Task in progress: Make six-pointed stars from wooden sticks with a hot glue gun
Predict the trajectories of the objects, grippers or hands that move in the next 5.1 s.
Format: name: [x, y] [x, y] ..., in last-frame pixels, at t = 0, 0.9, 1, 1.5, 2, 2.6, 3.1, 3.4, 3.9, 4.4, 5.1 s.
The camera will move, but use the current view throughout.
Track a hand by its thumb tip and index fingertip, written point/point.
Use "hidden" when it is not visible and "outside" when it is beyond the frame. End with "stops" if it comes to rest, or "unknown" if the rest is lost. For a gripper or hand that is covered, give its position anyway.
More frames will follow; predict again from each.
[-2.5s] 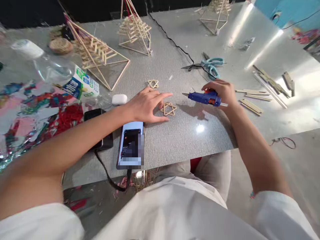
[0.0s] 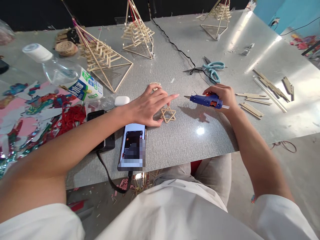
larger six-pointed wooden stick star: [168, 114] [167, 117] [167, 117] [167, 116] [166, 113] [165, 111] [163, 99] [164, 103] [168, 114] [167, 113] [165, 110]
left hand: [163, 118]/[180, 94] [162, 122]/[176, 98] [163, 123]/[176, 98] [160, 123]/[171, 110] [161, 123]/[173, 111] [161, 121]/[171, 105] [157, 109]/[169, 82] [158, 113]/[168, 83] [160, 122]/[175, 98] [159, 122]/[173, 97] [163, 132]/[171, 95]

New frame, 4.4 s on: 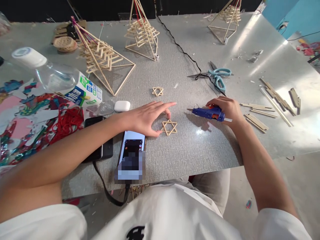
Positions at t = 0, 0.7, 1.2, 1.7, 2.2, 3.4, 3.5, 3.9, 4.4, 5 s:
left hand: [160, 129]/[176, 106] [164, 140]/[174, 102] [166, 138]/[175, 104] [168, 134]/[176, 104] [167, 132]/[177, 106] [159, 126]/[173, 102] [159, 126]/[174, 102] [159, 125]/[175, 103] [158, 126]/[172, 109] [160, 126]/[171, 115]

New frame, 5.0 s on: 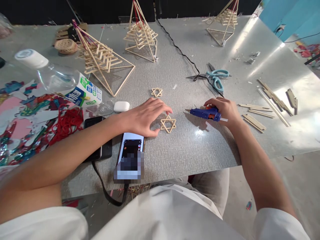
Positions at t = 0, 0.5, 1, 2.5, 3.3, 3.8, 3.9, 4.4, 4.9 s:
left hand: [159, 126]/[170, 115] [157, 132]/[172, 115] [161, 133]/[171, 114] [162, 129]/[173, 120] [161, 131]/[176, 116] [161, 121]/[171, 110] [162, 116]/[168, 108] [156, 132]/[169, 120] [155, 130]/[170, 123]

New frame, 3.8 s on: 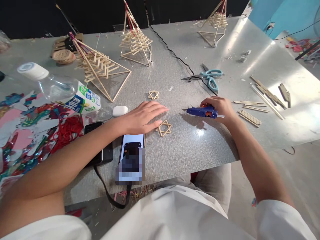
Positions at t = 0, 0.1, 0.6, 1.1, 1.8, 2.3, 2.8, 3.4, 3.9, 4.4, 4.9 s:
left hand: [159, 122]/[168, 112] [160, 118]/[166, 110] [155, 133]/[167, 121] [155, 131]/[168, 124] [165, 141]/[170, 127] [169, 138]/[168, 123] [161, 135]/[167, 117] [158, 133]/[163, 124] [157, 136]/[162, 126] [157, 141]/[164, 129] [157, 135]/[160, 125]

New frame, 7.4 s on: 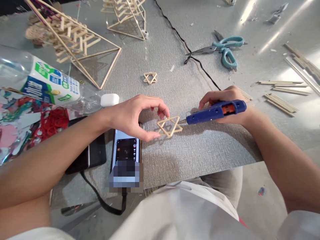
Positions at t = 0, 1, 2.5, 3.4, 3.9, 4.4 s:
blue hot glue gun: [216, 112] [217, 113] [219, 109] [215, 115] [212, 119] [212, 118]
right hand: [208, 115]/[202, 112] [205, 116]/[201, 112] [205, 103]/[205, 99] [203, 103]/[202, 104] [201, 105]/[199, 105] [200, 105]/[200, 105]

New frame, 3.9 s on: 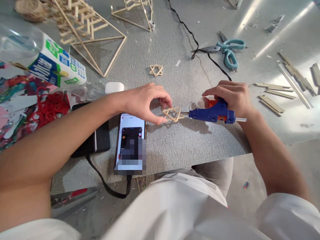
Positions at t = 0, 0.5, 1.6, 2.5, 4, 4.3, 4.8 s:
blue hot glue gun: [213, 113] [213, 113] [225, 105] [232, 96] [239, 94] stops
larger six-pointed wooden stick star: [173, 115] [173, 115] [172, 116] [172, 116] [170, 109] [169, 109] [169, 112]
left hand: [164, 120]/[169, 110] [165, 120]/[168, 111] [162, 120]/[169, 110] [175, 122]/[178, 116] [166, 123]/[181, 91] [165, 119]/[181, 94] [166, 122]/[183, 96]
right hand: [204, 100]/[202, 100] [203, 100]/[202, 101] [213, 94]/[213, 95] [218, 88]/[221, 87] [223, 86]/[226, 86] stops

